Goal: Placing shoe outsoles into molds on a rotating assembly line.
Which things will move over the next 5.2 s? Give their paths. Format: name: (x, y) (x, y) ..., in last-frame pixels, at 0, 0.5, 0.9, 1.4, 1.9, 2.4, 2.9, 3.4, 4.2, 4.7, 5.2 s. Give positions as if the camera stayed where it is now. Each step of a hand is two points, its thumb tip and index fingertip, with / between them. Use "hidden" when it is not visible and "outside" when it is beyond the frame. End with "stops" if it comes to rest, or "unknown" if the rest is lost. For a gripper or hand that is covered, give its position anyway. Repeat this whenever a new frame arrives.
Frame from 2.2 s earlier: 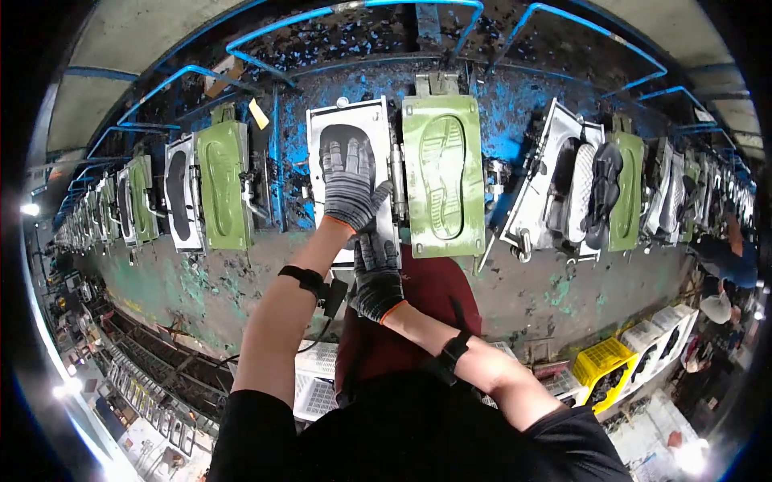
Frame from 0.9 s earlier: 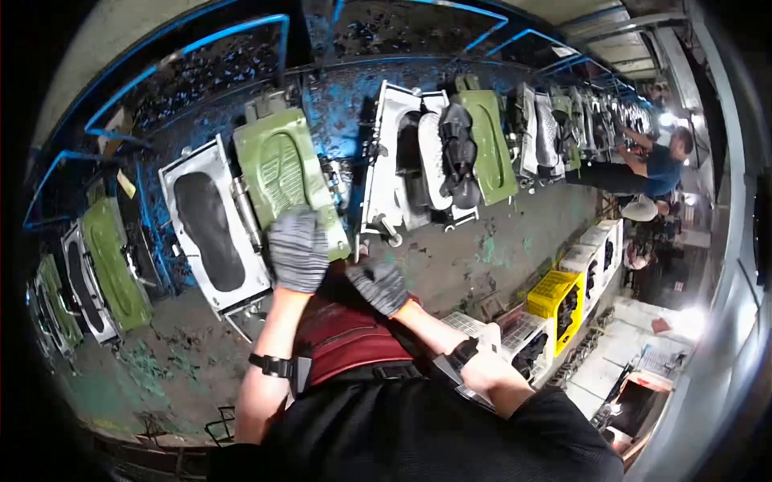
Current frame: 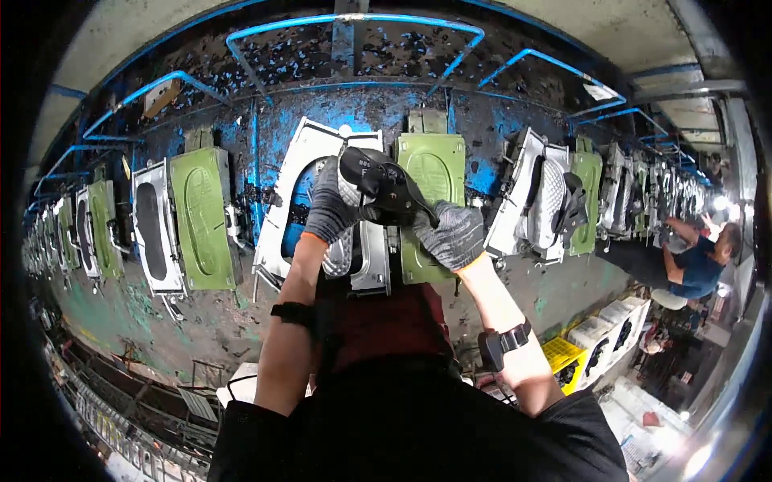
black shoe upper with insole: (386, 187) (354, 156) (326, 239) (342, 216) (353, 197) (360, 220) (347, 231) (345, 215) (337, 211) (339, 212) (328, 221)
silver quilted shoe last: (345, 211) (330, 248) (332, 252) hidden hidden hidden hidden hidden hidden hidden hidden
hinged silver mold frame: (314, 211) (314, 211) (314, 211) (314, 211) (314, 211) (354, 213) (343, 216) (343, 216) (333, 221) (350, 215) (350, 215)
left hand: (359, 189)/(337, 161) (332, 240)/(327, 219) (305, 220)/(293, 217) (330, 178)/(326, 174) (337, 250)/(330, 231) (337, 303)/(312, 264) (372, 198)/(357, 162) (379, 211)/(367, 169) (293, 186)/(316, 191) (280, 195)/(278, 189) (341, 173)/(344, 155)
right hand: (416, 214)/(430, 219) (344, 205)/(350, 201) (323, 259)/(337, 259) (356, 213)/(367, 212) (319, 228)/(319, 224) (344, 228)/(327, 207) (332, 320)/(345, 272) (338, 322)/(347, 272) (378, 324)/(373, 304) (371, 278)/(370, 255) (351, 161)/(355, 160)

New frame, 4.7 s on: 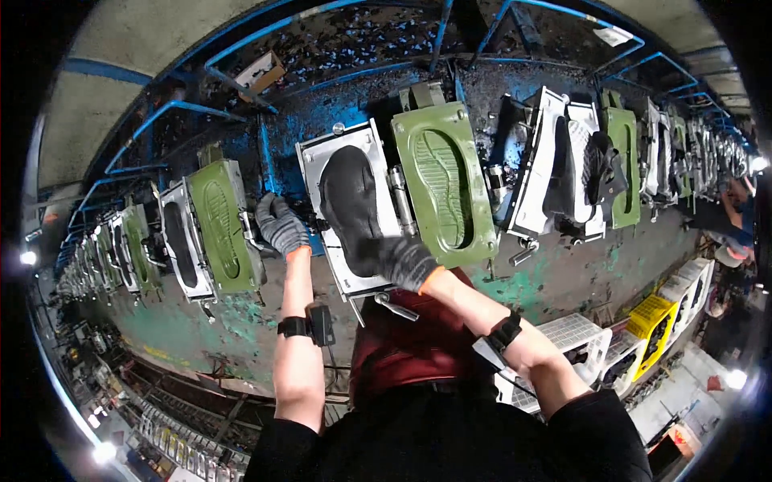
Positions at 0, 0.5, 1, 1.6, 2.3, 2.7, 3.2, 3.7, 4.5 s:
black shoe upper with insole: (351, 205) (344, 215) (378, 212) (338, 194) (361, 193) (343, 190) (354, 217) (346, 221) (359, 211)
left hand: (283, 198)/(281, 192) (335, 165)/(335, 146) (350, 162)/(356, 150) (367, 220)/(350, 185) (388, 226)/(366, 190) (383, 220)/(363, 183) (330, 182)/(317, 154) (329, 176)/(326, 155) (597, 218)/(599, 205)
right hand: (381, 271)/(379, 246) (346, 152)/(353, 150) (363, 163)/(362, 154) (303, 144)/(316, 116) (318, 133)/(335, 106) (342, 104)/(355, 92) (358, 165)/(367, 138) (353, 182)/(342, 151) (601, 231)/(615, 220)

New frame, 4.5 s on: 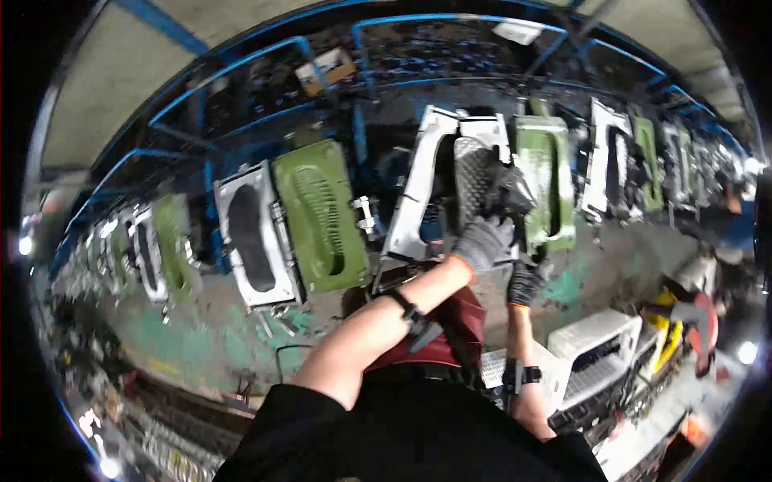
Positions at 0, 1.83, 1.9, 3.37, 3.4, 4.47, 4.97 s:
black shoe upper with insole: (508, 196) (503, 181) (500, 178) (438, 230) (442, 228) (476, 187) (479, 200)
silver quilted shoe last: (472, 181) (469, 192) (472, 188) (463, 273) (464, 272) hidden hidden
hinged silver mold frame: (444, 187) (444, 187) (444, 187) (444, 187) (444, 187) (444, 187) (461, 200)
left hand: (505, 248)/(510, 233) (530, 250)/(517, 211) (526, 238)/(509, 205) (451, 274)/(451, 255) (452, 258)/(445, 239) (473, 227)/(463, 209) (446, 297)/(418, 260)
right hand: (519, 260)/(540, 249) (517, 243)/(503, 239) (515, 252)/(503, 246) (424, 246)/(424, 232) (430, 247)/(429, 231) (458, 203)/(447, 194) (476, 220)/(462, 181)

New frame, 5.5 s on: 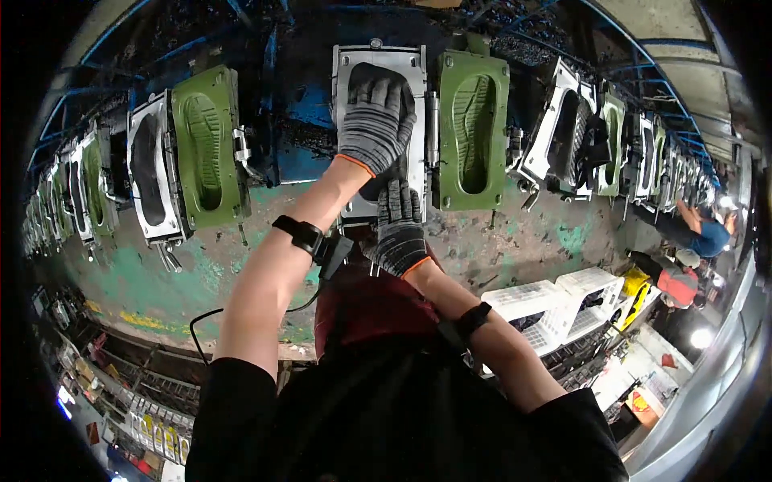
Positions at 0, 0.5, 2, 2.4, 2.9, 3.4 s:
black shoe upper with insole: (379, 133) (377, 140) (386, 136) (404, 134) stops
hinged silver mold frame: (380, 133) (380, 133) (384, 133) (401, 139) stops
left hand: (409, 114)/(395, 83) (417, 112)/(400, 74) (430, 131)/(415, 84) (331, 101)/(359, 108) (314, 244)/(317, 234) (201, 260)/(207, 256)
right hand: (363, 238)/(386, 188) (375, 249)/(390, 197) (384, 252)/(387, 227) (410, 247)/(394, 226) (367, 105)/(385, 72) (280, 140)/(293, 113)

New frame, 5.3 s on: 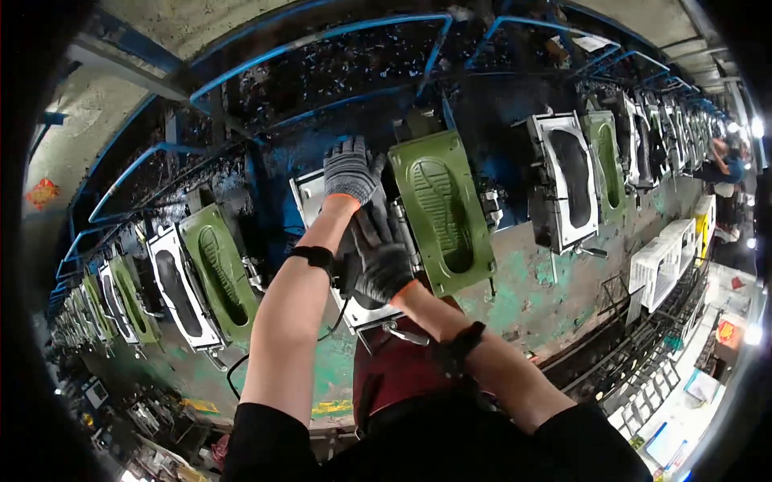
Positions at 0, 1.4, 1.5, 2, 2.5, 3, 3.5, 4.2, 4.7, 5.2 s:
black shoe upper with insole: (359, 241) (363, 228) (362, 232) (372, 244) (400, 233) stops
black shoe upper with insole: (644, 142) (644, 142) (644, 142) (644, 142) (644, 142) (644, 142) (646, 158) (638, 145) (638, 167) (636, 156)
silver quilted shoe last: (657, 157) (657, 157) (657, 157) (657, 157) (657, 157) (657, 157) (657, 157) (651, 188) hidden hidden
left hand: (373, 151)/(351, 126) (362, 219)/(341, 198) (349, 221)/(334, 205) (353, 203)/(344, 181) (511, 209)/(511, 194) (655, 216)/(659, 207) (655, 191)/(656, 178) (638, 186)/(629, 176) (629, 162)/(619, 157) (629, 160)/(621, 157)
right hand: (347, 266)/(352, 222) (366, 276)/(372, 237) (367, 272)/(371, 234) (376, 224)/(382, 182) (555, 312)/(556, 314) (621, 254)/(617, 254) (647, 180)/(648, 175) (640, 169)/(636, 167) (641, 164)/(638, 160) (644, 171)/(641, 167)

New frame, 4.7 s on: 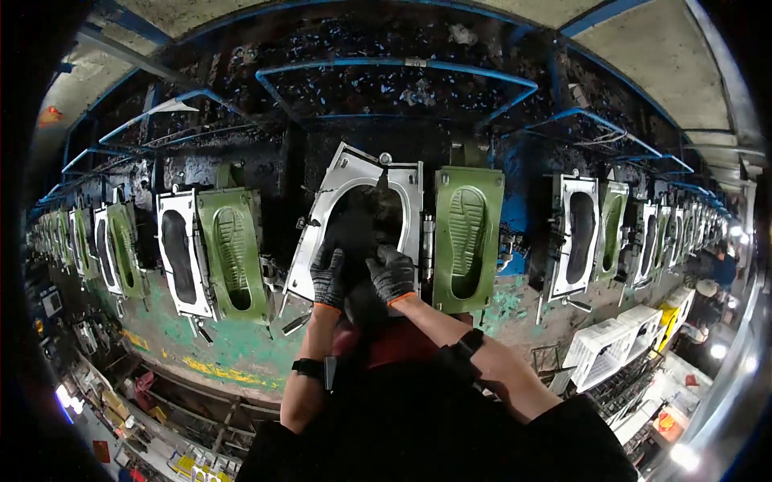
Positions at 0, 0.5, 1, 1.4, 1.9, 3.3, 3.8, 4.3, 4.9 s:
black shoe upper with insole: (359, 259) (377, 241) (380, 249) (386, 238) (389, 233) (376, 254) (385, 259) stops
hinged silver mold frame: (358, 229) (358, 229) (361, 243) (385, 243) (386, 241) (377, 247) (382, 253) (371, 252) (371, 252)
left hand: (344, 247)/(338, 234) (359, 242)/(353, 234) (325, 324)/(285, 272) (372, 307)/(353, 274) (370, 258)/(364, 264) (418, 253)/(405, 210) (313, 213)/(324, 216) (378, 264)/(363, 244) (606, 295)/(600, 292)
right hand: (367, 256)/(376, 247) (393, 267)/(395, 258) (359, 255)/(342, 227) (387, 276)/(374, 239) (379, 295)/(389, 275) (377, 351)/(387, 322) (385, 342)/(375, 324) (444, 352)/(446, 342) (574, 349)/(568, 346)

